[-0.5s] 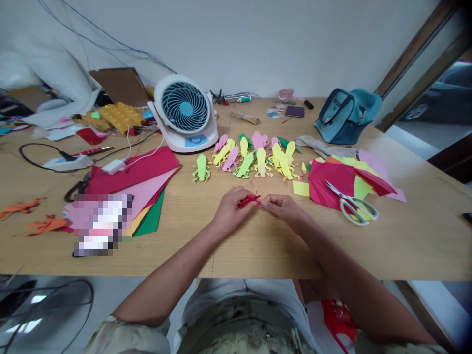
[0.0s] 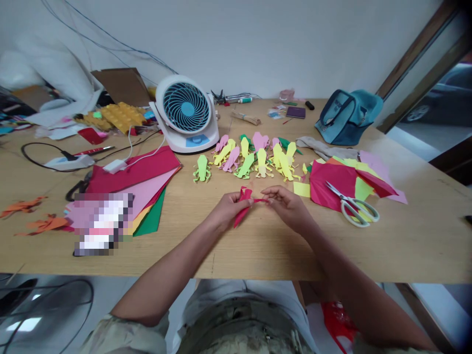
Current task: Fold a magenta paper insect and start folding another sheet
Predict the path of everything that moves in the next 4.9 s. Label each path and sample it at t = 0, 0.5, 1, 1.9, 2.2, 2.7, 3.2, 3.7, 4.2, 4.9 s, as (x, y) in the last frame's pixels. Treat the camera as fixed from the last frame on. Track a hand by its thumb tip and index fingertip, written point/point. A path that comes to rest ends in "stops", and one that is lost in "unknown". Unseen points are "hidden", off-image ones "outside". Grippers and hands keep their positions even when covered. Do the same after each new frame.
magenta paper insect: (245, 203) (248, 206) (251, 204) (250, 201) (250, 199) (253, 200) stops
left hand: (259, 200)/(251, 205) (264, 210)/(257, 212) (262, 209)/(249, 215) (266, 207)/(253, 211) (264, 202)/(257, 206) (265, 202)/(257, 207) (267, 202)/(260, 205) (266, 201)/(263, 204) (262, 201)/(260, 201) (262, 200)/(253, 202)
right hand: (266, 199)/(261, 194) (263, 208)/(259, 212) (261, 205)/(261, 205) (266, 202)/(261, 206) (264, 199)/(262, 199) (264, 199)/(264, 200) (264, 195)/(265, 199) (265, 195)/(269, 200) (267, 191)/(262, 197) (256, 202)/(258, 200)

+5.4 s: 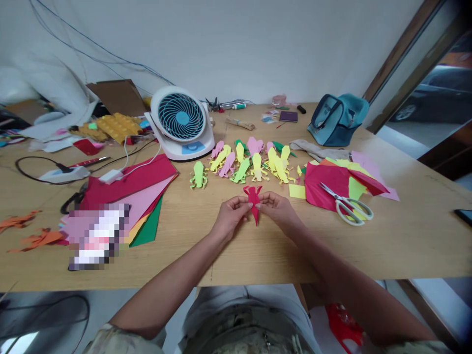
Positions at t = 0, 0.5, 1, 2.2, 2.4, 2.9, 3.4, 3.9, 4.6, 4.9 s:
magenta paper insect: (254, 202) (252, 199) (253, 196) (256, 197) (253, 199) (246, 196) (246, 201) (245, 200) (239, 195) (228, 189)
left hand: (257, 204)/(253, 203) (255, 204)/(252, 202) (258, 205)/(254, 207) (261, 205)/(255, 211) (262, 209)/(255, 211) (257, 203)/(250, 206) (259, 208)/(253, 211) (257, 208)/(251, 211) (254, 199)/(247, 206) (246, 192)/(238, 200)
right hand: (253, 206)/(257, 201) (252, 208)/(257, 199) (252, 205)/(256, 202) (255, 202)/(261, 204) (254, 205)/(259, 206) (250, 209)/(257, 215) (251, 213)/(258, 219) (249, 213)/(258, 221) (252, 213)/(257, 219) (253, 218)/(255, 220)

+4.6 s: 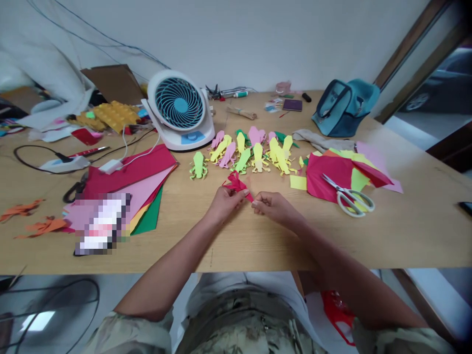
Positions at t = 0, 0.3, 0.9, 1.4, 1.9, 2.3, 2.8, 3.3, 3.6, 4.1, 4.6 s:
magenta paper insect: (238, 186) (227, 180) (236, 185) (237, 185) (238, 189) stops
white-handled scissors: (346, 195) (346, 195) (343, 195) (348, 193) (274, 251) stops
left hand: (253, 190)/(246, 197) (245, 183)/(237, 191) (251, 191)/(243, 194) (250, 192)/(242, 197) (253, 195)/(245, 200) stops
right hand: (251, 204)/(255, 210) (252, 209)/(254, 211) (344, 201)/(351, 199) (350, 205)/(358, 199) (270, 258)/(273, 274) (267, 258)/(272, 273) (268, 257)/(274, 276) (269, 256)/(276, 276) (268, 259)/(280, 279) (269, 257)/(281, 280) (270, 257)/(278, 279)

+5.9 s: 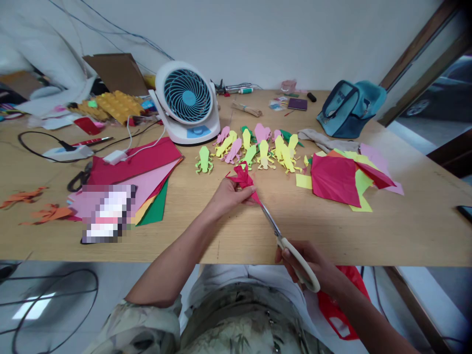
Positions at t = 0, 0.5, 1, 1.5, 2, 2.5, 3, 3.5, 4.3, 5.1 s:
right hand: (280, 248)/(283, 271) (279, 249)/(285, 271) (279, 249)/(288, 272) (279, 249)/(287, 271) (279, 249)/(285, 270) (278, 249)/(282, 267) (277, 250)/(283, 270) (277, 248)/(283, 267) (273, 245)/(279, 265) (271, 247)/(277, 264)

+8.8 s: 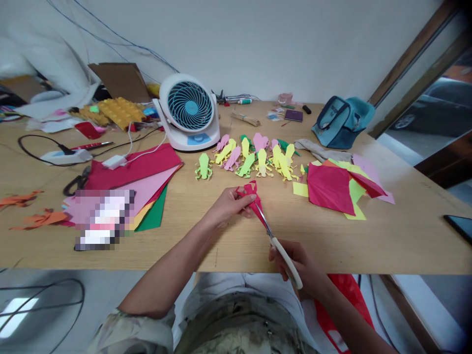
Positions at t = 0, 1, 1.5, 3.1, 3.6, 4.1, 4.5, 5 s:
white-handled scissors: (277, 244) (275, 243) (276, 244) (351, 205) stops
right hand: (266, 250)/(273, 264) (263, 250)/(273, 263) (264, 250)/(275, 264) (339, 211)/(331, 217) (272, 206)/(268, 206) (265, 210)/(257, 212) (264, 203)/(261, 206) (262, 195)/(268, 202)

